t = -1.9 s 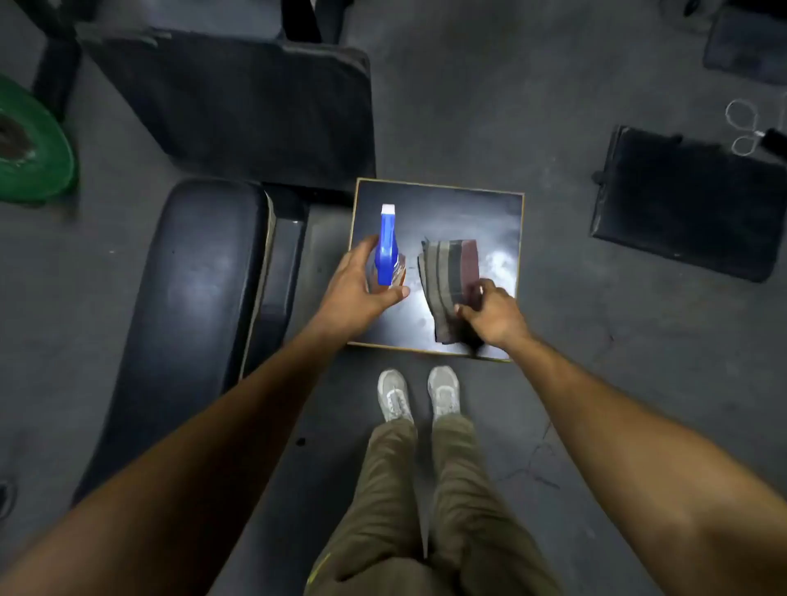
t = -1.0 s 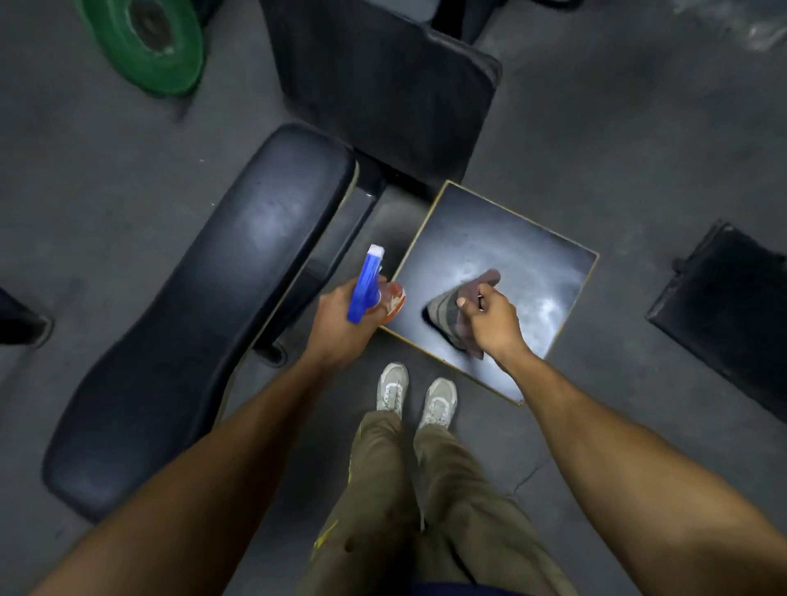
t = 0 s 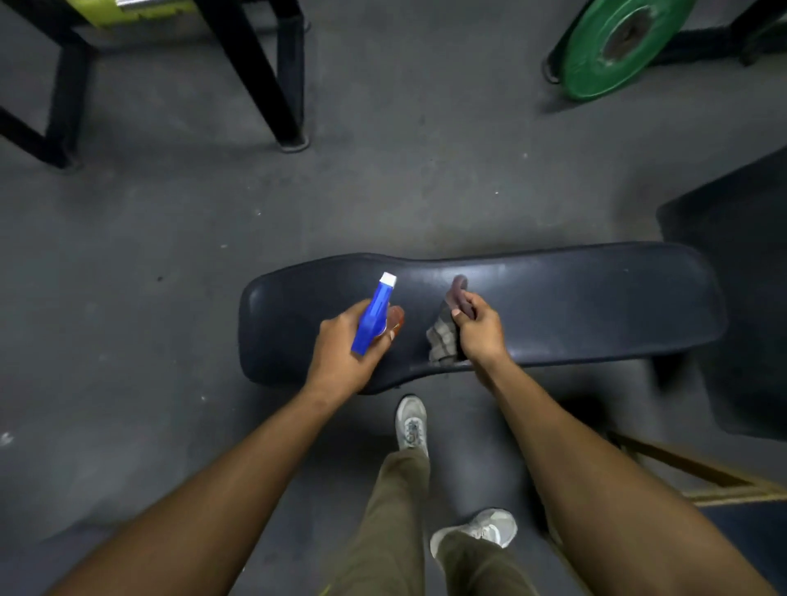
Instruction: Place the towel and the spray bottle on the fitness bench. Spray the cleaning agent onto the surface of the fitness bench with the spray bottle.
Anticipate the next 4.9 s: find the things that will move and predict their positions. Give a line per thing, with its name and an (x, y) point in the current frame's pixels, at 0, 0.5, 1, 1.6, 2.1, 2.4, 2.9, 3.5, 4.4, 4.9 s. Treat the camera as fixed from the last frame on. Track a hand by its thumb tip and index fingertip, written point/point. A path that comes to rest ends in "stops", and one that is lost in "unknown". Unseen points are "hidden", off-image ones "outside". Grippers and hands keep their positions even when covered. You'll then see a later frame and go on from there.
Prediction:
spray bottle with blue trigger head: (381, 322) (357, 309) (458, 312) (746, 400) (778, 426) (680, 393) (630, 366) (652, 364) (615, 383) (586, 376)
striped grey and red towel: (449, 324) (419, 317) (405, 299) stops
left hand: (401, 324)/(383, 323) (368, 316)/(360, 299) (467, 318)/(458, 307) outside (759, 397)/(763, 386) (618, 343)/(613, 319) (581, 351)/(601, 289) (583, 352)/(603, 288) (581, 352)/(604, 289) (563, 351)/(564, 287)
right hand: (453, 312)/(449, 299) (450, 354)/(447, 346) (447, 354)/(461, 293) (713, 391)/(775, 331) outside (695, 364)/(704, 355) (637, 339)/(641, 336) (666, 337)/(671, 337) (614, 354)/(625, 356) (586, 347)/(595, 350)

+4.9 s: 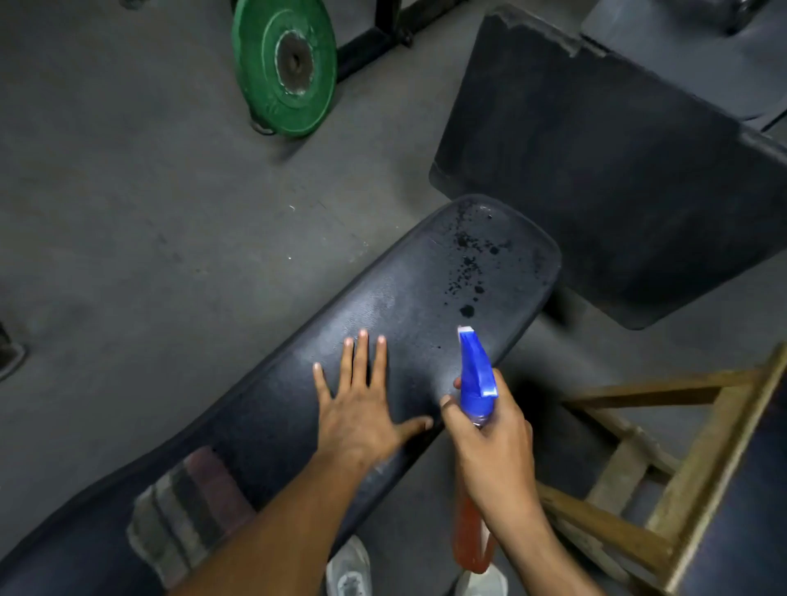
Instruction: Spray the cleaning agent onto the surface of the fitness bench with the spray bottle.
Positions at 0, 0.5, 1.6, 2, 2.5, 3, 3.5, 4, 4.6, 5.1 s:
spray bottle with blue trigger head: (475, 447) (457, 461) (453, 555) (494, 560) (449, 508) (437, 505) (426, 535) outside outside outside
striped grey and red towel: (191, 516) (191, 516) (191, 516) (191, 516) (191, 516) (191, 516) (191, 516) (191, 516) (218, 525) (209, 540)
left hand: (434, 412)/(375, 331) (398, 448)/(338, 367) (400, 449)/(341, 368) (378, 511)/(315, 414) (376, 519)/(313, 428) (374, 519)/(313, 429) (372, 517)/(315, 429) (352, 524)/(300, 432) (250, 558)/(164, 502) (212, 572)/(138, 542)
right hand: (444, 402)/(456, 399) (440, 400)/(453, 392) (417, 510)/(426, 500) (465, 499)/(476, 488) (408, 466)/(419, 455) (392, 461)/(401, 447) (380, 499)/(391, 483) (411, 592)/(422, 587) outside (304, 576)/(317, 556)

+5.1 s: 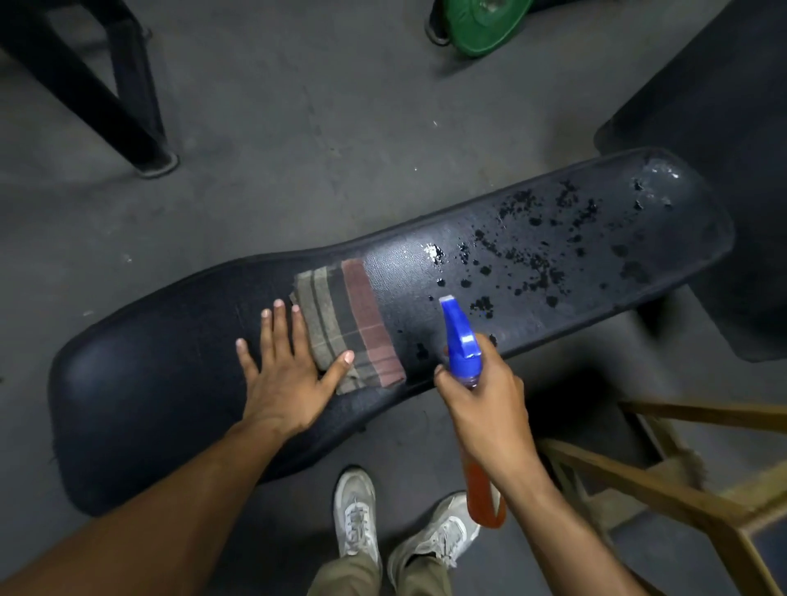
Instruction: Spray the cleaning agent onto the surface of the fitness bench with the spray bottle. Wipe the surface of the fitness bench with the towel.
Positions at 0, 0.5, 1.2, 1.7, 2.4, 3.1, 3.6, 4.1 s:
spray bottle with blue trigger head: (472, 410) (445, 417) (98, 353) (112, 355) (143, 357) stops
striped grey and red towel: (348, 326) (348, 326) (348, 326) (348, 326) (348, 326) (356, 338) (466, 355) (654, 328)
left hand: (347, 348)/(290, 306) (344, 348)/(290, 304) (190, 464)/(137, 419) (191, 464)/(131, 420) (265, 487)/(229, 428) (346, 362)/(333, 347) (462, 330)/(468, 319) (656, 299)/(642, 281)
right hand: (438, 371)/(452, 362) (411, 394)/(423, 379) (57, 347)/(48, 319) (55, 394)/(93, 315) (303, 375)/(299, 328) (368, 354)/(372, 355) (517, 378)/(529, 374) (688, 381)/(708, 379)

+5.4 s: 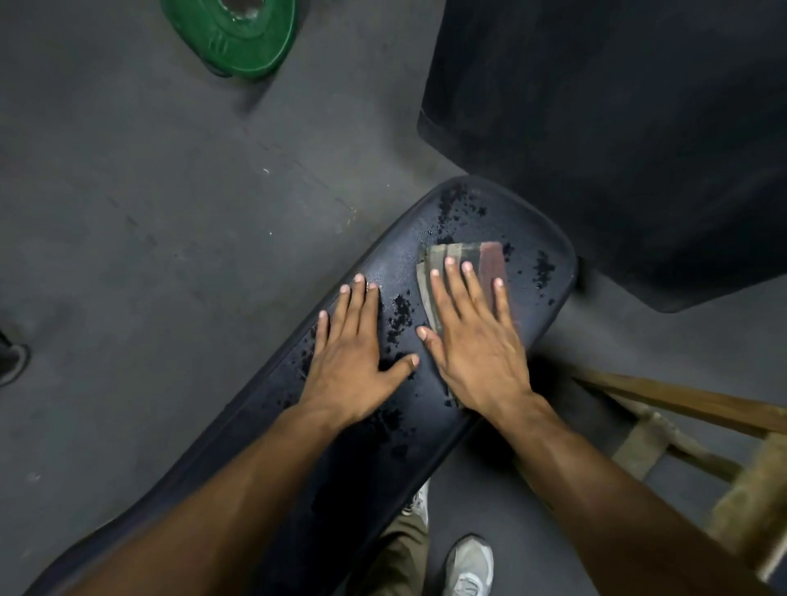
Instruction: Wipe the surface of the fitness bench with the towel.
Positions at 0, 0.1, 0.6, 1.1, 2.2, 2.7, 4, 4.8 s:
striped grey and red towel: (465, 307) (464, 308) (521, 261) (544, 242) (501, 199) (439, 206) (381, 259) (347, 300)
left hand: (418, 350)/(369, 278) (428, 355)/(368, 278) (479, 364)/(402, 263) (483, 360)/(406, 262) (478, 357)/(403, 261) (476, 356)/(401, 259) (378, 393)/(290, 314) (385, 406)/(294, 322)
right hand: (426, 326)/(442, 271) (430, 346)/(436, 290) (468, 273)/(491, 225) (523, 229)/(549, 198) (475, 217)/(484, 177) (410, 218)/(407, 185) (374, 268)/(366, 227) (367, 322)/(349, 279)

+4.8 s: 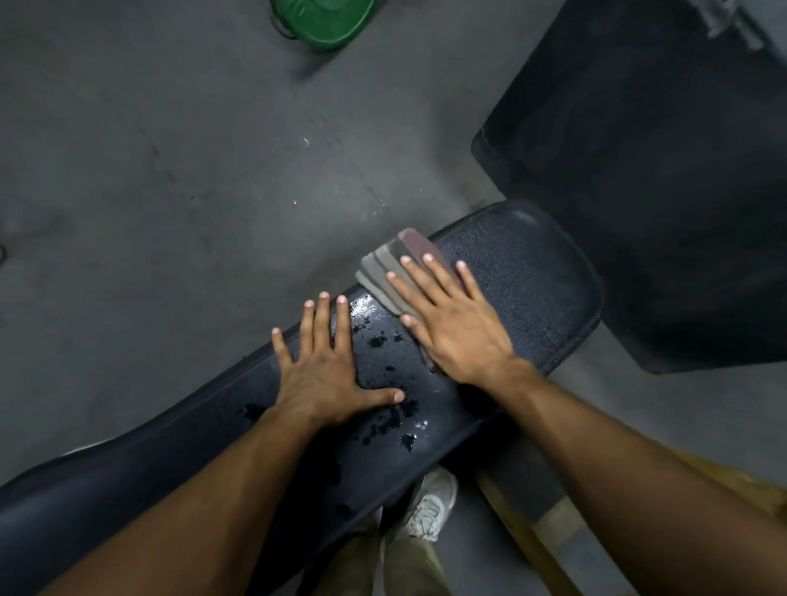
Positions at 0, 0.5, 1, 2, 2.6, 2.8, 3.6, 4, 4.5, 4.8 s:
striped grey and red towel: (408, 285) (447, 327) (538, 330) (399, 432) (375, 375) (391, 302) (315, 338) (331, 363) (359, 433) (303, 431)
left hand: (410, 394)/(336, 294) (413, 394)/(338, 295) (411, 398)/(339, 296) (332, 447)/(272, 367) (327, 476)/(255, 387) (326, 474)/(257, 386) (325, 475)/(256, 385) (312, 480)/(253, 389) (250, 565)/(177, 468) (252, 566)/(180, 466)
right hand: (409, 311)/(399, 267) (432, 360)/(440, 309) (501, 345)/(526, 310) (380, 473)/(393, 419) (372, 410)/(366, 359) (363, 318)/(373, 272) (286, 342)/(291, 301) (315, 398)/(317, 346) (343, 475)/(349, 419) (275, 476)/(290, 416)

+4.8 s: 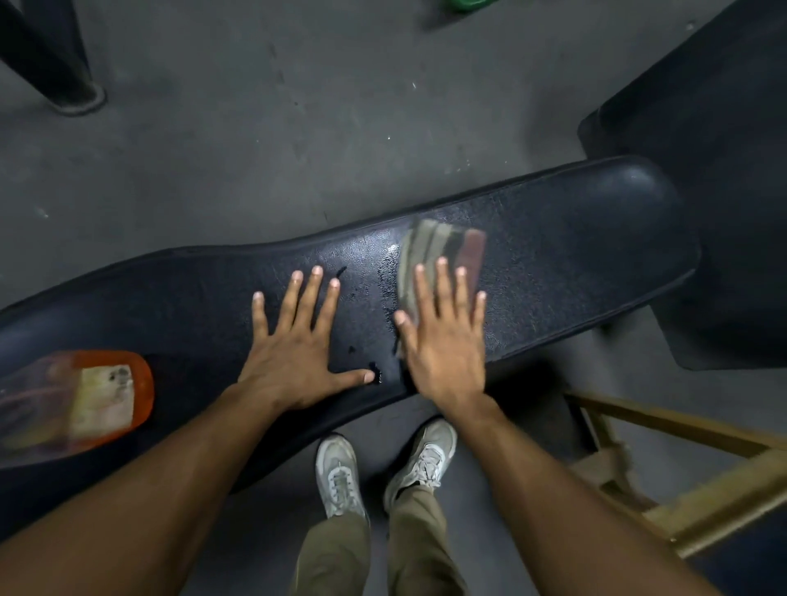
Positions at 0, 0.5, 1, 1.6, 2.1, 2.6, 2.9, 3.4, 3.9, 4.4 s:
striped grey and red towel: (439, 278) (522, 305) (434, 348) (423, 255) (377, 249) (328, 330) (378, 335) (497, 273) (633, 223) (608, 234)
left hand: (379, 369)/(329, 274) (380, 371)/(329, 276) (367, 375)/(330, 278) (328, 409)/(282, 321) (327, 407)/(281, 319) (328, 408)/(282, 325) (329, 408)/(282, 321) (344, 386)/(289, 313) (473, 344)/(429, 274) (481, 345)/(440, 279)
right hand: (404, 309)/(428, 265) (482, 335)/(509, 297) (413, 398)/(425, 348) (402, 278)/(412, 237) (372, 276)/(365, 234) (331, 394)/(313, 347) (405, 388)/(372, 343) (511, 255)/(484, 248) (612, 254)/(616, 233) (571, 297)/(585, 251)

